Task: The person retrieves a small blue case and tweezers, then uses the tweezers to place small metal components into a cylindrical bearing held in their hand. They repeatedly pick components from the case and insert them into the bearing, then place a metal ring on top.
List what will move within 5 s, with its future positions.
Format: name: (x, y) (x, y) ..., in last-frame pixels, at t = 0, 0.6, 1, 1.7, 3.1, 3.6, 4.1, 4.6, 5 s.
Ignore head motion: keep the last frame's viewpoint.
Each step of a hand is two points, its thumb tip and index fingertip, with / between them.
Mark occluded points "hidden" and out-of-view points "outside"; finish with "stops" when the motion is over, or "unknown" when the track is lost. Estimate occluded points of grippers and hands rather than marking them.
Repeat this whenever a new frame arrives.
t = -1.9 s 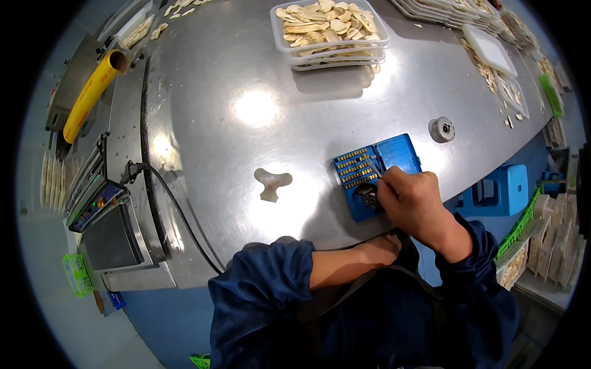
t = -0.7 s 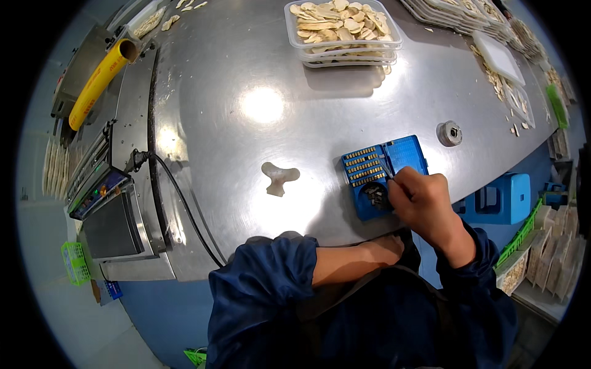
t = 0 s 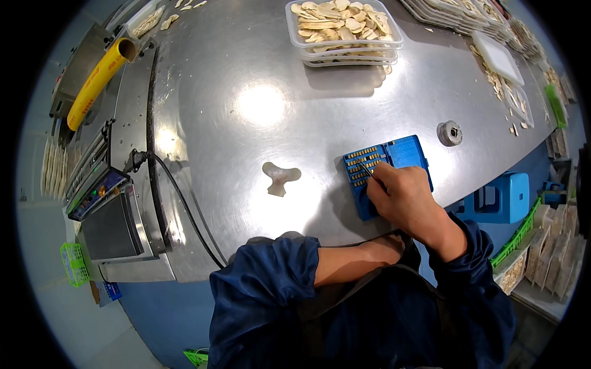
metal tweezers: (368, 172) (369, 174) (406, 156) (405, 158) (368, 176) (362, 172) (372, 175) (405, 153) (431, 151)
right hand: (374, 180)/(384, 187) (375, 179)/(385, 187) (408, 167)/(417, 177) (407, 166)/(415, 175) (375, 184)/(384, 194) (368, 179)/(377, 187) (376, 179)/(386, 187) (408, 162)/(416, 172) (431, 165)/(436, 171)

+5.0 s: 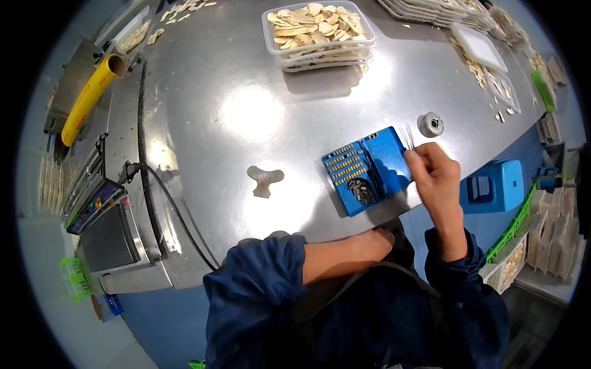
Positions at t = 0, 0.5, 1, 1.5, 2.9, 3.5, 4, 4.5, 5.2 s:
metal tweezers: (409, 142) (463, 160) (228, 239) (211, 184) (200, 168) stops
small blue case: (368, 170) (368, 170) (368, 170) (368, 170) (367, 146) (361, 143) stops
flat T-shaped metal key: (264, 180) (264, 180) (264, 180) hidden hidden (377, 247) (313, 226) (321, 226) (356, 318)
cylindrical metal bearing: (430, 125) (430, 125) (430, 125) (430, 125) (431, 124) (314, 238) (313, 245) (319, 243) (320, 243)
left hand: (380, 248)/(385, 238) (358, 246)/(357, 238) (233, 239)/(248, 226) (208, 191)/(201, 179) (355, 186)/(313, 120) (290, 215)/(324, 210) (292, 214)/(327, 226) (310, 209)/(328, 227) (375, 277)/(367, 299)
right hand: (411, 155)/(417, 161) (461, 175)/(459, 164) (279, 268)/(273, 258) (266, 187)/(269, 171) (427, 129)/(435, 119) (353, 249)/(358, 227) (304, 219)/(326, 212) (324, 226)/(315, 216) (369, 317)/(378, 313)

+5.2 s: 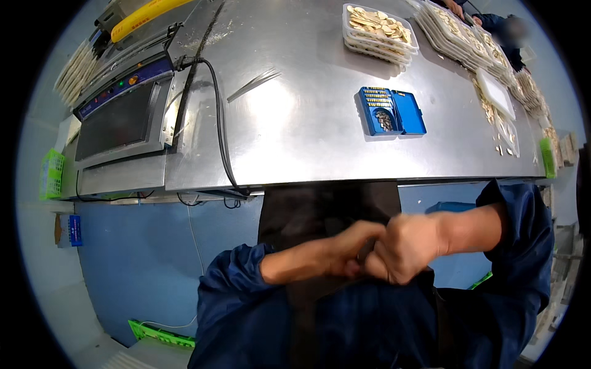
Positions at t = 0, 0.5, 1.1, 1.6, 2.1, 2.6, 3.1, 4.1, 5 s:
flat T-shaped metal key: (367, 249) (389, 150) (356, 155) (355, 151) (355, 147) (350, 151) (362, 146) (365, 143) (368, 128)
cylindrical metal bearing: (349, 163) (349, 163) (347, 165) (347, 178) (345, 157) (341, 155) (345, 149) (337, 148) (344, 150)
left hand: (383, 225)/(372, 245) (335, 139)/(363, 140) (334, 142)/(366, 145) (348, 142)/(372, 149) (335, 133)/(364, 137) (331, 132)/(360, 131) (330, 127)/(354, 126) (321, 125)/(342, 122) (329, 126)/(350, 125)
right hand: (377, 256)/(389, 249) (388, 148)/(391, 157) (360, 160)/(368, 159) (368, 179)/(368, 173) (356, 148)/(361, 159) (363, 163)/(357, 155) (366, 143)/(374, 157) (369, 140)/(375, 152) (374, 146)/(380, 146)

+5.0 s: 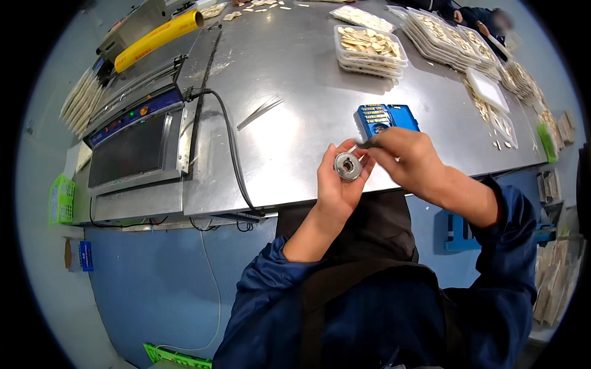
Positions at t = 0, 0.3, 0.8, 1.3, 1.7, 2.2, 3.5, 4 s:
flat T-shaped metal key: (367, 144) (362, 161) (347, 165) (354, 160) (340, 164) (350, 158) (325, 150) (321, 148)
cylindrical metal bearing: (347, 166) (346, 165) (341, 166) (340, 165) (337, 164) (333, 164) (289, 166) (330, 169)
metal ring: hidden hidden hidden hidden hidden hidden (289, 165) (328, 168)
left hand: (332, 146)/(351, 143) (327, 146)/(348, 140) (327, 146)/(349, 141) (320, 148)/(341, 140) (322, 146)/(344, 139) (312, 147)/(333, 140) (268, 150)/(287, 139) (320, 145)/(343, 141)
right hand: (374, 160)/(379, 159) (365, 158)/(369, 169) (370, 174)/(363, 169) (358, 157)/(358, 165) (366, 173)/(352, 164) (354, 156)/(361, 162) (333, 152)/(334, 141) (347, 180)/(347, 173)

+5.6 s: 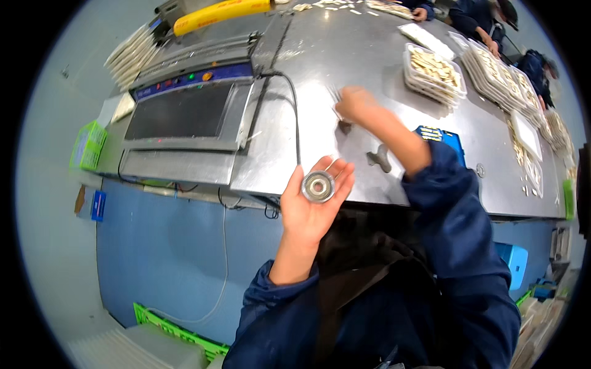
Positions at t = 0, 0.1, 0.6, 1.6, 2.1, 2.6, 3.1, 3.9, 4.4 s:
metal tweezers: (338, 103) (380, 111) (442, 188) (446, 176) (447, 186) (438, 191) (448, 183) (487, 176) (483, 156)
cylindrical metal bearing: (318, 186) (326, 182) (399, 183) (404, 181) (411, 184) (414, 186) (412, 188) (373, 180) (346, 179)
left hand: (302, 167)/(328, 159) (311, 163)/(338, 155) (390, 156)/(418, 165) (397, 158)/(421, 165) (407, 158)/(430, 169) (410, 160)/(436, 173) (410, 164)/(429, 176) (365, 158)/(390, 164) (334, 157)/(362, 157)
right hand: (340, 105)/(346, 107) (380, 115)/(387, 117) (435, 196)/(442, 184) (451, 174)/(459, 170) (444, 192)/(443, 181) (440, 192)/(438, 184) (453, 180)/(459, 185) (477, 180)/(488, 182) (481, 164)/(485, 167)

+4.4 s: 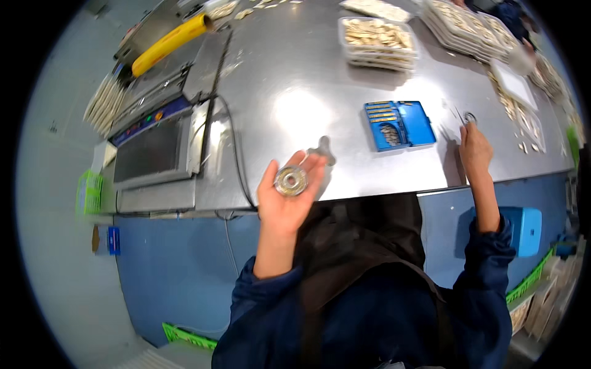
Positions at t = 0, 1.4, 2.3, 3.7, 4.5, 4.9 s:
metal tweezers: (460, 120) (386, 103) (366, 139) (365, 164) (351, 173) (395, 134)
cylindrical metal bearing: (291, 181) (347, 132) (355, 137) (330, 142) (327, 143) (313, 148)
left hand: (275, 162)/(302, 155) (323, 113)/(360, 107) (334, 118)/(363, 113) (307, 127)/(334, 115) (304, 130)/(331, 117) (294, 135)/(317, 123)
right hand: (462, 129)/(467, 132) (389, 124)/(391, 107) (384, 137)/(386, 129) (375, 173)/(378, 166) (365, 183)/(370, 188) (406, 142)/(408, 149)

